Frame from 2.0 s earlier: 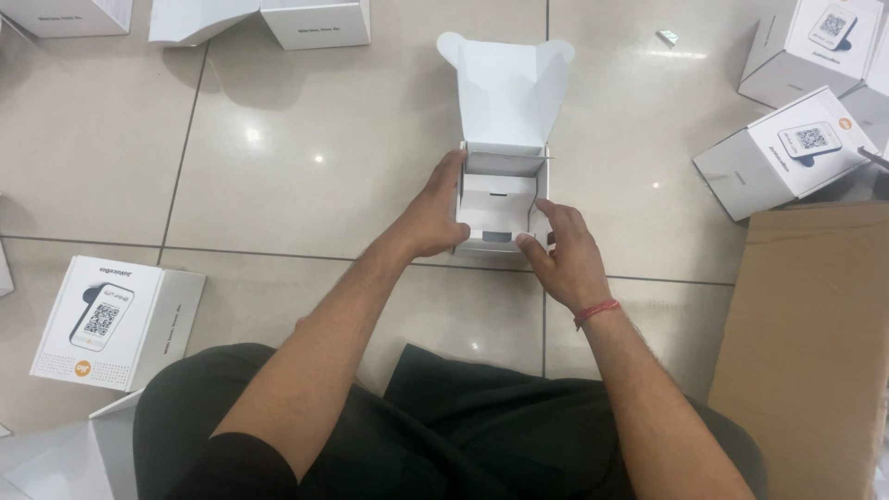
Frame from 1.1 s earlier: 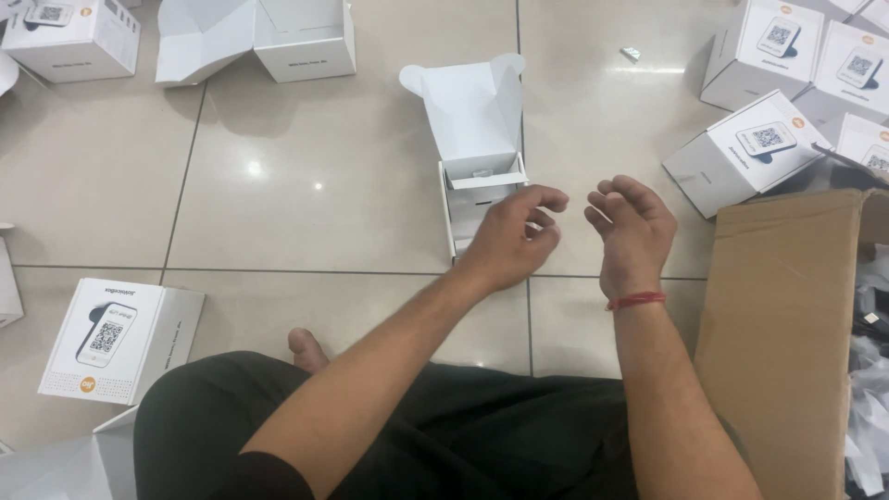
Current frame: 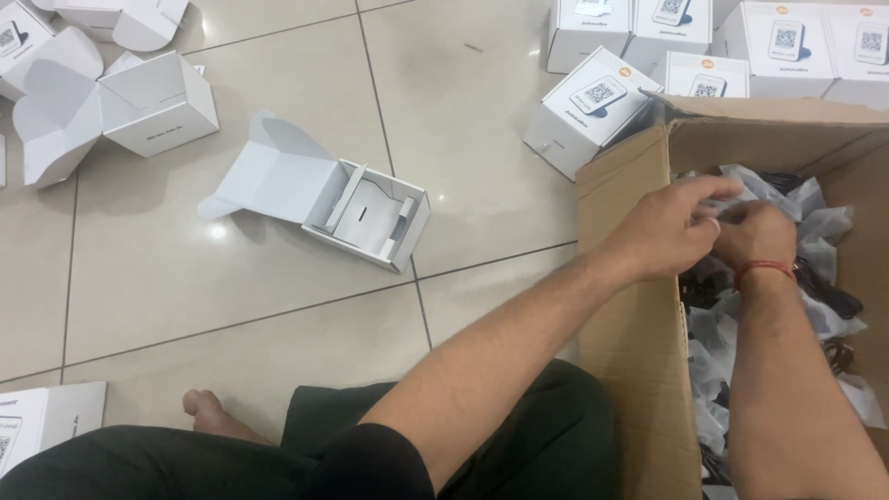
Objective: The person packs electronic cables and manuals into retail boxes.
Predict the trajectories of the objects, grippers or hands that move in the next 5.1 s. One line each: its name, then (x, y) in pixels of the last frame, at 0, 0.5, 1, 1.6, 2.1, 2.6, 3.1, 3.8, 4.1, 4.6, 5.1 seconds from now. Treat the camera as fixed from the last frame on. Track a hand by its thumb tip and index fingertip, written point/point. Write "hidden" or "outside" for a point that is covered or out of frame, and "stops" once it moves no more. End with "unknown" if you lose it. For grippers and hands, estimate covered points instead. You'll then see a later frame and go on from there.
white retail box with hinged lid and inner flap: (350, 211) (350, 211) (344, 206) (274, 213) (310, 211) (307, 206) (307, 206) (317, 211) (329, 215) stops
black cable in translucent plastic bag: hidden (717, 212) (821, 140) (422, 210) (367, 235) (354, 237) (326, 230) (335, 241) (338, 251) (333, 247) (329, 244)
left hand: (713, 223)/(742, 186) (667, 231)/(689, 195) (443, 225)/(433, 194) (330, 274)/(326, 257) (339, 284)/(337, 254) (332, 259)/(336, 259) (310, 246)/(311, 235) (330, 257)/(329, 247) (317, 266)/(323, 256) (322, 272)/(316, 238) (312, 272)/(304, 231)
right hand: (711, 222)/(730, 213) (704, 231)/(725, 219) (839, 131)/(802, 126) (455, 175)/(422, 186) (385, 202)/(359, 224) (361, 213)/(336, 214) (338, 241)/(331, 216) (364, 242)/(341, 230) (357, 252)/(348, 240) (350, 255)/(343, 246) (352, 253)/(340, 246)

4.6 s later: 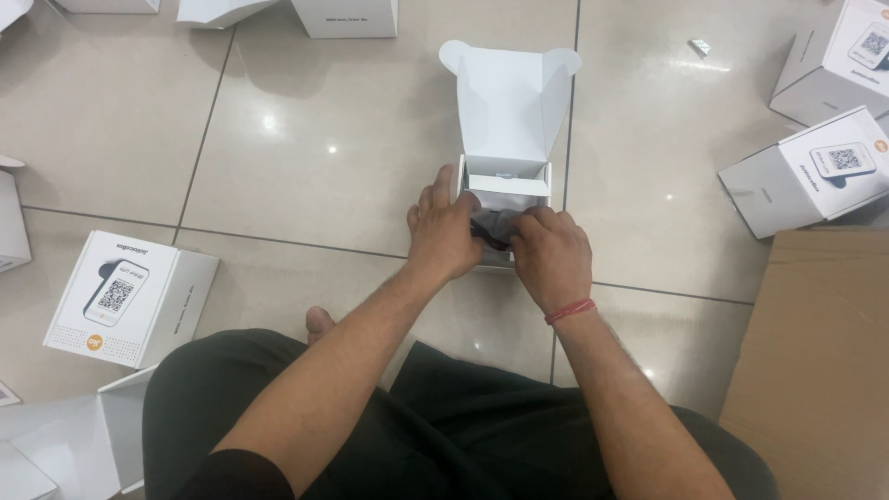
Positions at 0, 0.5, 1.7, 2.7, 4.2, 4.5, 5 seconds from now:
white retail box with hinged lid and inner flap: (504, 189) (506, 188) (525, 192) (522, 197) (505, 164) (517, 164) (517, 163)
left hand: (470, 245)/(473, 207) (462, 243)/(467, 197) (480, 235)/(471, 170) (491, 252)/(491, 182) (501, 237)/(471, 158) (499, 228)/(463, 152) (495, 226)/(464, 154)
right hand: (518, 240)/(514, 229) (523, 240)/(512, 229) (550, 246)/(544, 227) (534, 276)/(534, 228) (550, 222)/(581, 185) (547, 218)/(566, 187) (543, 215)/(561, 209)

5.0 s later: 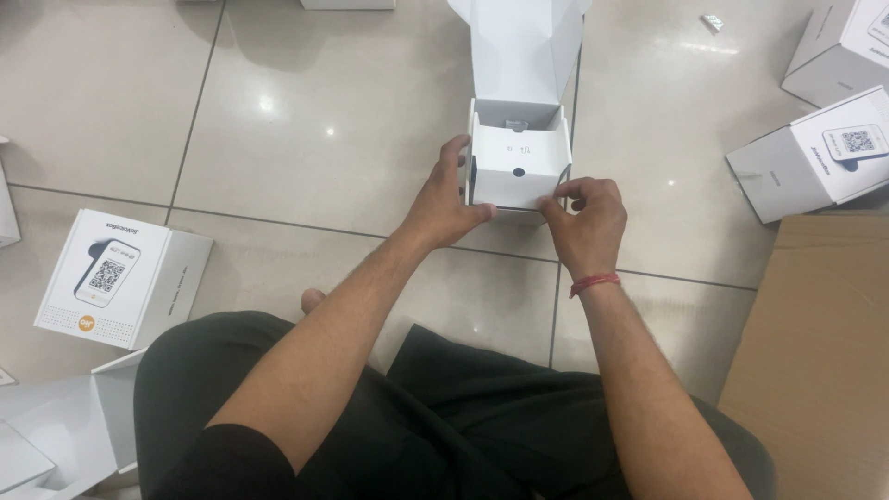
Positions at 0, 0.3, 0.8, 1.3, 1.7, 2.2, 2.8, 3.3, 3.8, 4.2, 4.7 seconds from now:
white retail box with hinged lid and inner flap: (518, 146) (518, 145) (511, 148) (509, 147) (514, 147) (514, 147) (522, 170) stops
left hand: (494, 211)/(464, 137) (490, 199)/(470, 125) (481, 196)/(473, 146) (479, 196)/(473, 149) (478, 194)/(475, 147) (477, 195)/(474, 135) (479, 232)/(473, 138) (481, 234)/(481, 158) (476, 226)/(485, 155) (474, 227)/(485, 164) (475, 224)/(490, 166)
right hand: (544, 201)/(562, 194) (544, 199)/(568, 183) (548, 195)/(563, 162) (550, 188)/(559, 173) (550, 185)/(556, 187) (553, 186)/(560, 189) (562, 202)/(568, 175) (557, 211)/(569, 187) (555, 217)/(566, 189) (547, 219)/(568, 190) (547, 222)/(568, 179)

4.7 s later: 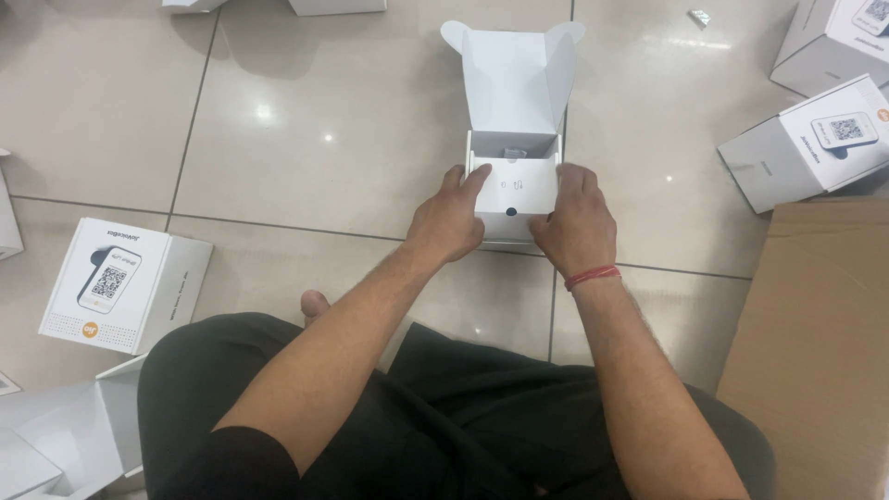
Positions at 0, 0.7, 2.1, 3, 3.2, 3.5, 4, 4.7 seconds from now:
white retail box with hinged lid and inner flap: (514, 171) (531, 180) (526, 181) (522, 179) stops
left hand: (468, 223)/(480, 165) (472, 242)/(501, 176) (477, 239)/(500, 178) (479, 237)/(497, 176) (479, 237)/(496, 175) (476, 240)/(493, 180) (476, 240)/(496, 173) (473, 236)/(495, 172)
right hand: (539, 219)/(559, 175) (534, 222)/(559, 174) (542, 195)/(589, 159) (543, 194)/(549, 175) (542, 195)/(549, 173) (541, 195)/(548, 172) (539, 195)/(554, 155) (533, 193)/(548, 168)

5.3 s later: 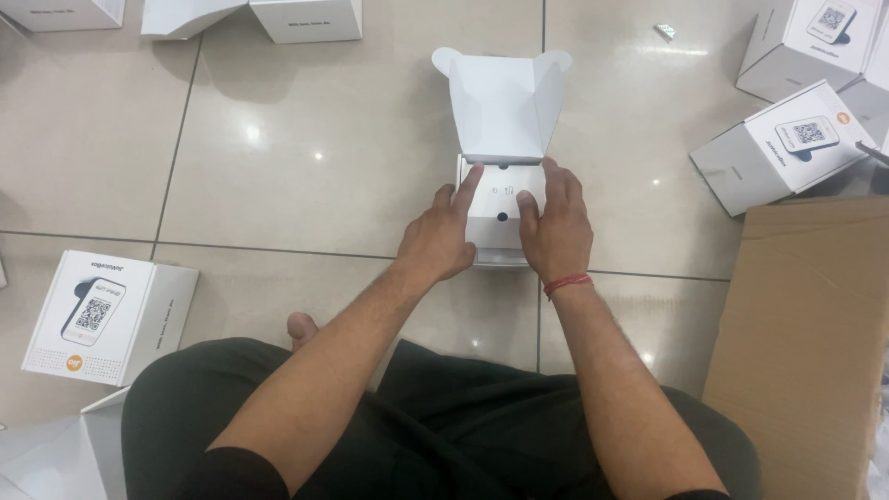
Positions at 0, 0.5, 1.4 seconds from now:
left hand: (460, 249)/(474, 165) (462, 246)/(455, 158) (471, 242)/(452, 158)

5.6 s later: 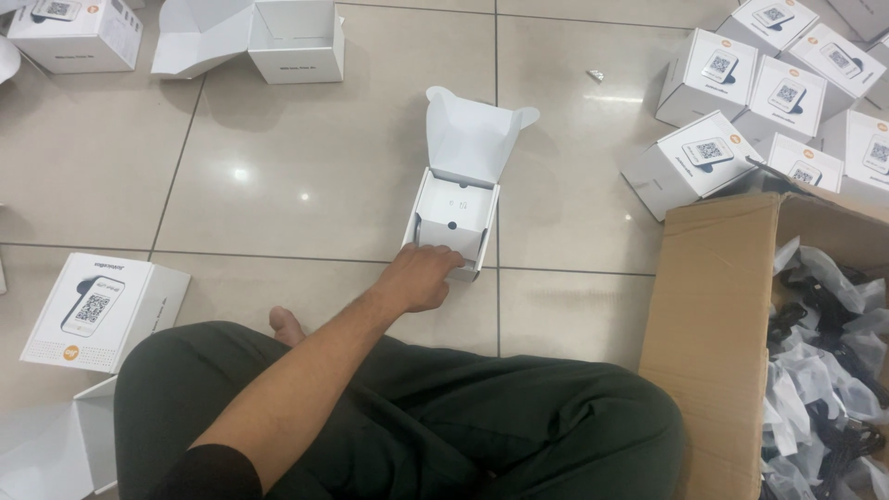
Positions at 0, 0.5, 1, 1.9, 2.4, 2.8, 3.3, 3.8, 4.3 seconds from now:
white QR code card: hidden hidden (784, 232) (465, 242) (451, 202) (445, 216) (446, 218) (446, 226) (445, 227)
left hand: (436, 284)/(456, 267) (445, 285)/(463, 265) (462, 247)/(461, 222) (445, 216)/(447, 202) (433, 219)/(425, 201) (416, 211)/(412, 191) (419, 218)/(412, 200) (417, 238)/(414, 193) (415, 241)/(416, 195)

